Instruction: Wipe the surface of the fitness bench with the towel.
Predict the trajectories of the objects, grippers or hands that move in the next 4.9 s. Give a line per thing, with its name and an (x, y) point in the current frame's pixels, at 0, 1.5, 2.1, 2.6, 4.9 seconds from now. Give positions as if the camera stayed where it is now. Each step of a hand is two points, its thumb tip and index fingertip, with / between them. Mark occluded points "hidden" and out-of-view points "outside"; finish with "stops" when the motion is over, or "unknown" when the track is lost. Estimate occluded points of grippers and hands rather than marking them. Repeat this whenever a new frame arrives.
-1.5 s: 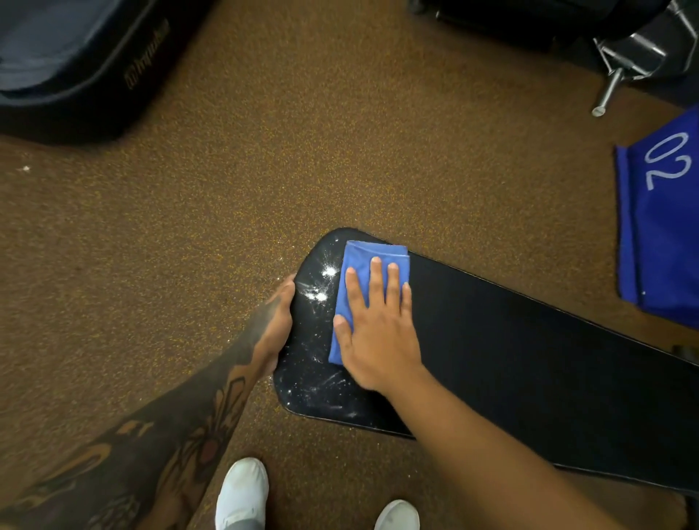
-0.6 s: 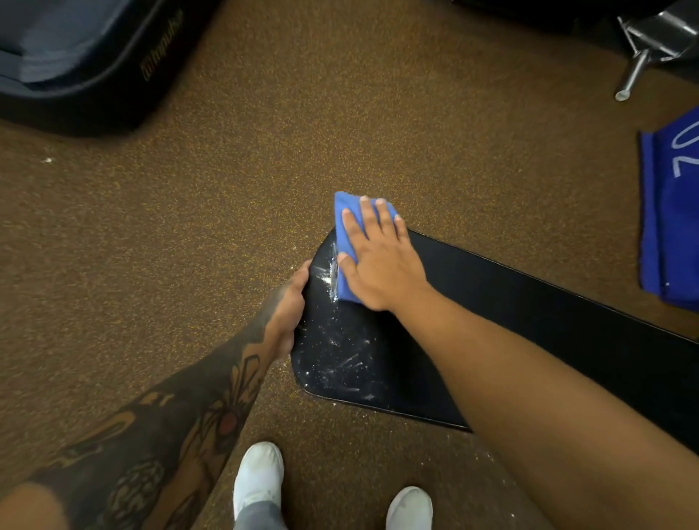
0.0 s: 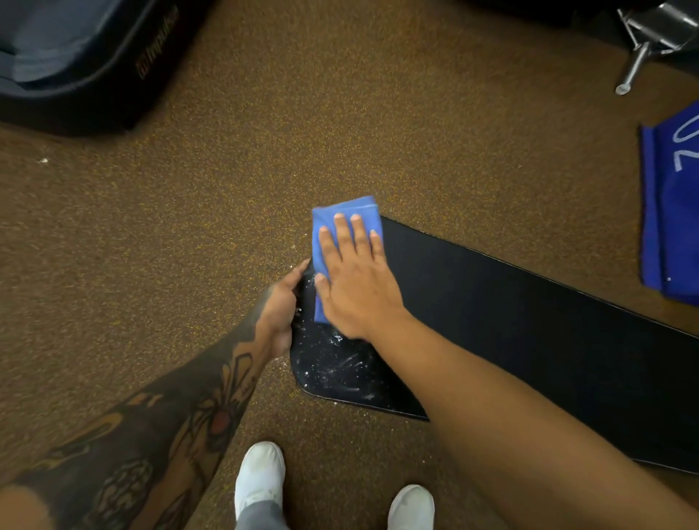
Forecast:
blue folded towel: (348, 260) (322, 327) (338, 310) (347, 325) (367, 330)
left hand: (306, 268)/(338, 275) (286, 270)/(323, 279) (283, 273)/(317, 276) (287, 273)/(319, 272) (301, 271)/(316, 282)
right hand: (320, 275)/(328, 229) (297, 347)/(300, 297) (316, 321)/(325, 272) (319, 331)/(339, 282) (338, 341)/(370, 293)

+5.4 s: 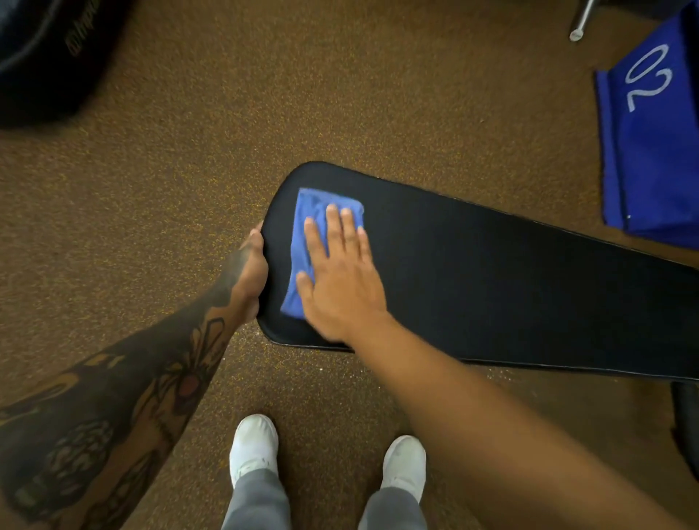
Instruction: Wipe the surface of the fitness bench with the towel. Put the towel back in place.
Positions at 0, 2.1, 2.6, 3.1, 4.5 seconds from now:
blue folded towel: (325, 256) (291, 298) (303, 302) (286, 315) hidden
right hand: (302, 271)/(315, 219) (265, 281)/(261, 240) (268, 256)/(267, 239) (266, 250)/(264, 241) unknown

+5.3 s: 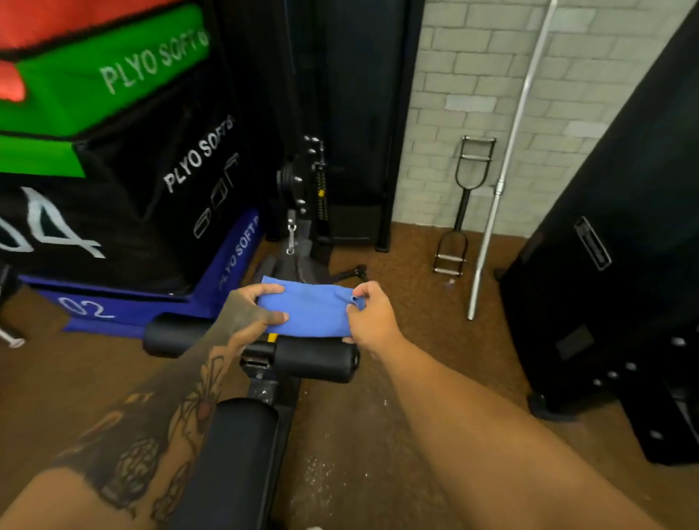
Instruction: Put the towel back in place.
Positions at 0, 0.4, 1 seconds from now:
blue folded towel: (311, 309) (314, 337) (309, 344)
left hand: (286, 321)/(284, 290) (293, 348)/(294, 324) (296, 354)/(287, 329)
right hand: (354, 306)/(351, 296) (350, 336)/(354, 320) (332, 340)/(338, 324)

